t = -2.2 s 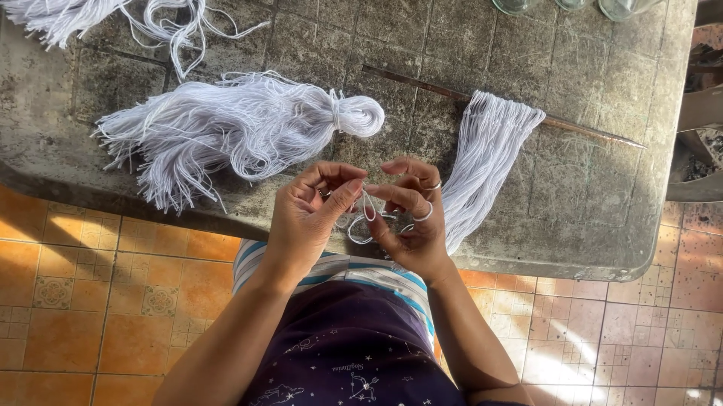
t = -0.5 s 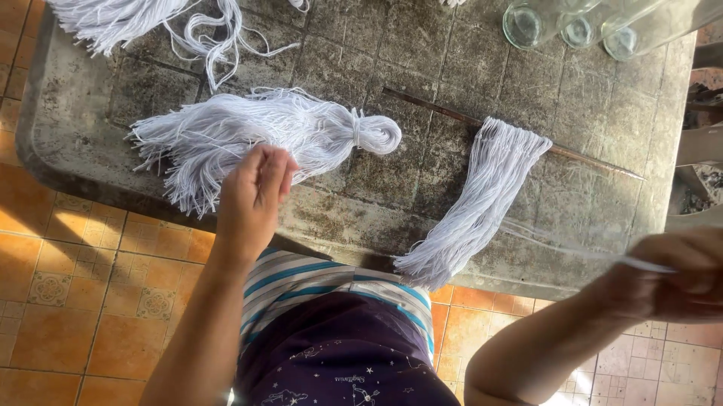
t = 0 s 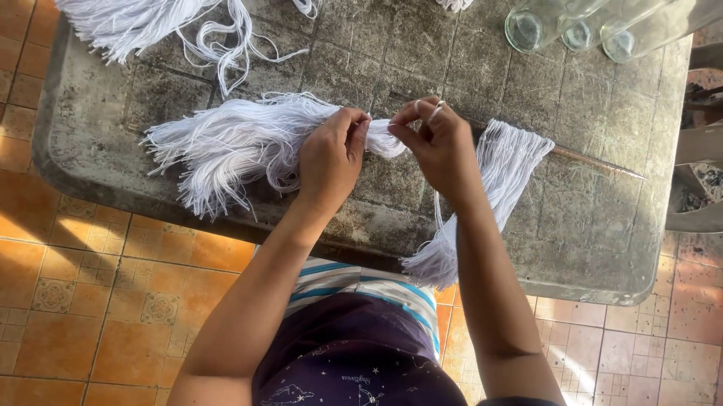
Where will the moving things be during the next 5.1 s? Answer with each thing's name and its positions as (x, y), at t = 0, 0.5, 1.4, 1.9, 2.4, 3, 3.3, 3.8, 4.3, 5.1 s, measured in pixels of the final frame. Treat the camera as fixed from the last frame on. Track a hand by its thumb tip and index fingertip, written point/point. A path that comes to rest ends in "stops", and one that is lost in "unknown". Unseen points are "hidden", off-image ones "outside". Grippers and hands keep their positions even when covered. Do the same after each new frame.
white string strands: (437, 203) (420, 355) (415, 209) (409, 225) (428, 195) (423, 205) (412, 210) (418, 205) (425, 209) (433, 175)
left hand: (365, 122)/(364, 120) (367, 125)/(381, 122) (393, 182)/(407, 186) (401, 193)/(416, 195) (399, 189)/(411, 190) (391, 187)/(404, 191) (393, 196)/(397, 198) (393, 204)/(384, 190) (407, 206)/(405, 208) (328, 186)/(342, 205)
right hand: (394, 129)/(397, 127) (515, 301)/(545, 324) (446, 173)/(447, 180) (473, 168)/(451, 187) (400, 201)/(394, 190) (407, 197)/(394, 206) (436, 200)/(403, 202) (386, 212)/(386, 212) (371, 232)/(374, 228) (525, 167)/(506, 162)

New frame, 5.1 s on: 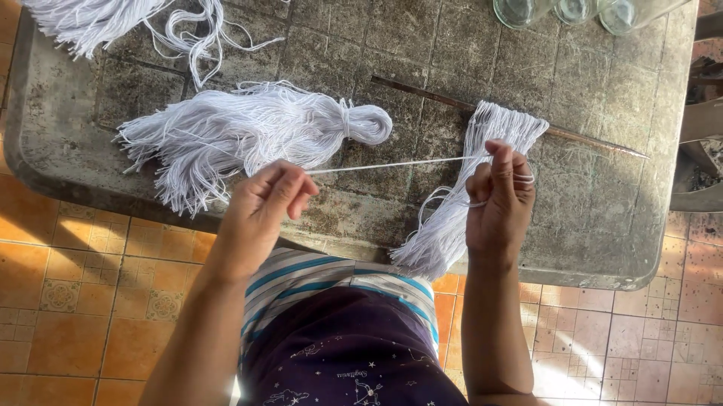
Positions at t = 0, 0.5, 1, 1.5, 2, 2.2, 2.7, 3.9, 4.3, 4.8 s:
white string strands: (412, 162) (393, 169) (366, 211) (359, 221) (388, 203) (395, 196) (402, 200) (380, 187) (393, 203) (403, 193)
left hand: (301, 177)/(318, 197) (367, 203)/(363, 208) (360, 228)/(368, 232) (366, 212)/(376, 196) (386, 242)/(380, 239) (388, 195)/(382, 196) (396, 202)/(397, 190) (360, 172)/(361, 177) (380, 196)/(372, 199) (376, 173)/(386, 156)
right hand: (510, 150)/(492, 146) (374, 207)/(378, 185) (365, 213)/(374, 205) (388, 212)/(394, 197) (393, 185)/(400, 184) (394, 198)/(398, 189) (401, 206)/(401, 196) (398, 196)/(387, 193) (390, 197)/(392, 195) (429, 173)/(387, 178)

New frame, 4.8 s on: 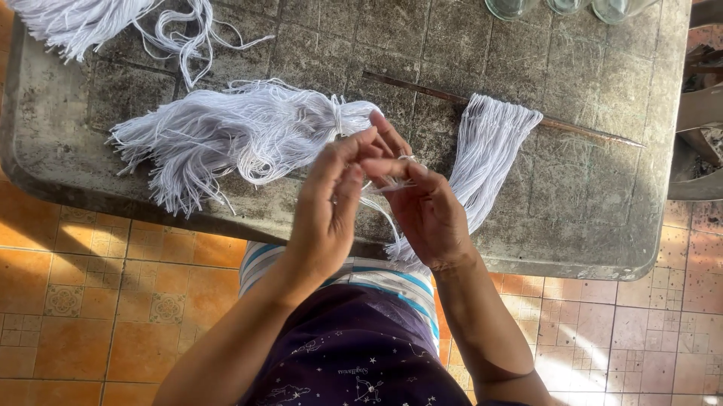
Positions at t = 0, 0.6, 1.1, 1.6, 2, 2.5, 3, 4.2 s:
white string strands: (390, 187) (389, 207) (372, 202) (373, 198) (421, 138) (436, 155) (399, 171) (390, 166)
left hand: (362, 168)/(372, 152) (326, 254)/(310, 272) (356, 123)/(348, 117) (351, 110)/(348, 116) (336, 107)/(342, 107) (386, 171)/(425, 137) (357, 191)/(368, 188) (354, 204)/(351, 213)
right hand: (415, 167)/(373, 173) (481, 118)/(460, 126) (365, 122)/(369, 111) (355, 122)/(360, 109) (449, 115)/(449, 126) (476, 124)/(487, 133) (367, 199)/(363, 178) (368, 184)/(362, 183)

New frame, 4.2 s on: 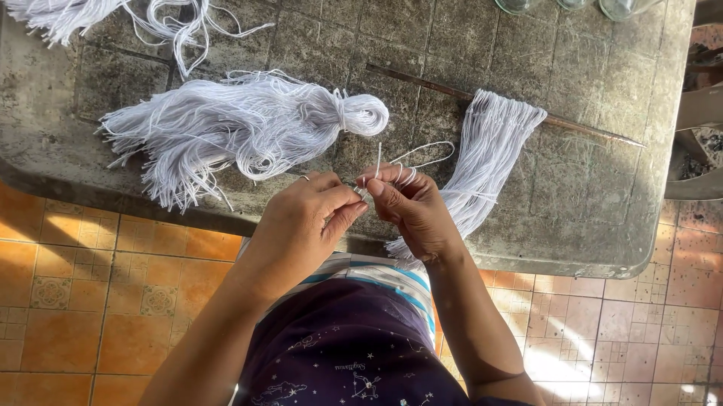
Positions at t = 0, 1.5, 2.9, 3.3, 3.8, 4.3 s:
white string strands: (398, 164) (397, 161) (389, 185) (424, 165) (424, 160) (416, 164)
left hand: (361, 202)/(357, 211) (364, 190)/(362, 185) (357, 204)/(356, 199) (279, 163)/(286, 154) (306, 177)/(304, 165) (292, 146)/(299, 135)
right hand: (374, 182)/(367, 180) (393, 176)/(383, 172) (425, 165)/(420, 166) (576, 148)/(581, 145) (560, 145)/(565, 142) (499, 141)/(508, 140)

